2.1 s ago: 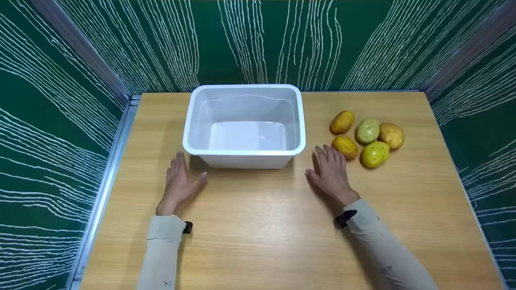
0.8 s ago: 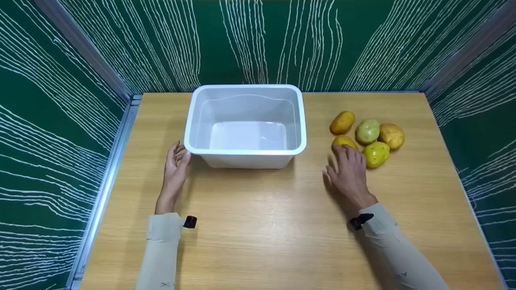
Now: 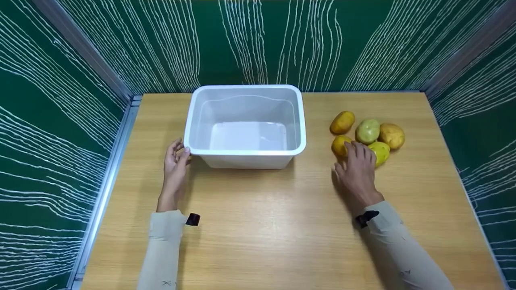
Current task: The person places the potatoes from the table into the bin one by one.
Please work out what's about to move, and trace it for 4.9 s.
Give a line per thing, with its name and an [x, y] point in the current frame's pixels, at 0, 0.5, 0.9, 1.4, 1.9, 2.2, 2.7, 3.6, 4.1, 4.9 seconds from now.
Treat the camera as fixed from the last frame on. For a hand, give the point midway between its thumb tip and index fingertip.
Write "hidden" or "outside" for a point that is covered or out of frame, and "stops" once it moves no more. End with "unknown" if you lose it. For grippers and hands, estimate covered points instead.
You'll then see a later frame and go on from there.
right hand: [351, 152] [354, 152] [356, 150] [357, 149] [357, 145] [355, 145] [353, 144] [353, 144] [352, 145] [347, 137]

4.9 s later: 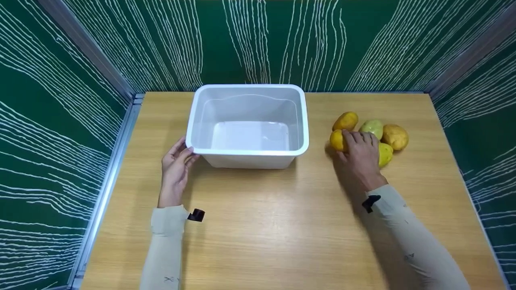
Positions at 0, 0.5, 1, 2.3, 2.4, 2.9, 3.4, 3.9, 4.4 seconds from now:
small yellow potato: [339, 140] [337, 135] [336, 131] [330, 118] [329, 117] [323, 113] [318, 109] [305, 108] [296, 107]
right hand: [350, 138] [349, 135] [349, 130] [342, 118] [342, 117] [335, 112] [330, 108] [316, 108] [309, 107]

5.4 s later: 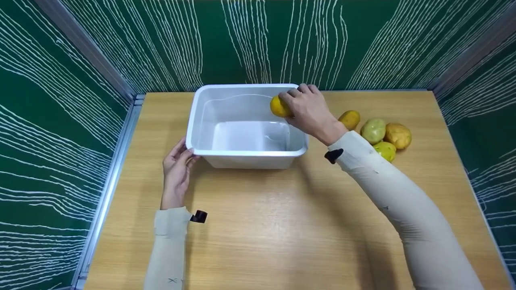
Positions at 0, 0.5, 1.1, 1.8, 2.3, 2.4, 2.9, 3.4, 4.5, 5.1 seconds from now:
small yellow potato: [281, 106] [275, 107] [271, 109] [269, 109] [269, 109] [269, 109] [267, 111] [266, 115] [275, 126] [272, 134]
right hand: [293, 106] [288, 108] [283, 110] [282, 110] [282, 111] [282, 111] [281, 113] [279, 117] [283, 120] [279, 116]

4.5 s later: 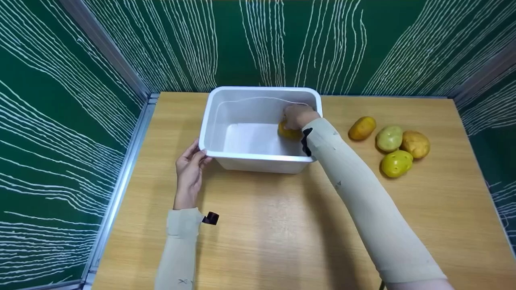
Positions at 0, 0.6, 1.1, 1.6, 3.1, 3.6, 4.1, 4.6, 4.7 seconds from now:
right hand: [296, 124] [292, 120] [297, 115] [313, 113] [349, 126] [359, 131] [368, 130] [374, 127] [375, 127]

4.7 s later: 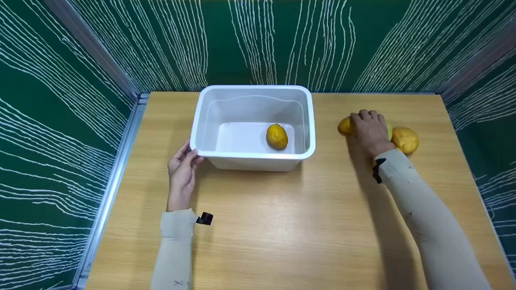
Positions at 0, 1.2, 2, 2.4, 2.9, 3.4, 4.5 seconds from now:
oblong golden potato: [347, 126] [348, 128] [344, 122] [339, 121] [336, 119] [333, 110] [322, 102]
right hand: [365, 123] [367, 124] [363, 119] [357, 118] [352, 117] [348, 108] [336, 100]

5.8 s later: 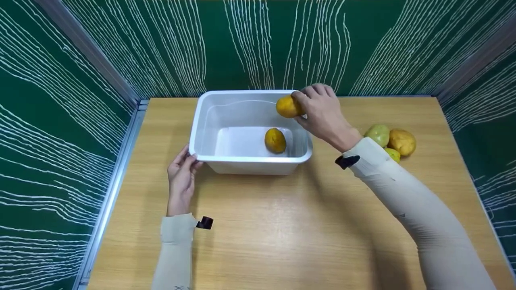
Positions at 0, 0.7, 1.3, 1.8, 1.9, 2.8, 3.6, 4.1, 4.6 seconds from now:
oblong golden potato: [289, 106] [278, 117] [270, 119] [265, 117] [262, 117] [259, 116] [257, 124] stops
right hand: [304, 105] [291, 116] [284, 117] [278, 116] [277, 116] [274, 115] [272, 123] [270, 126] [268, 124]

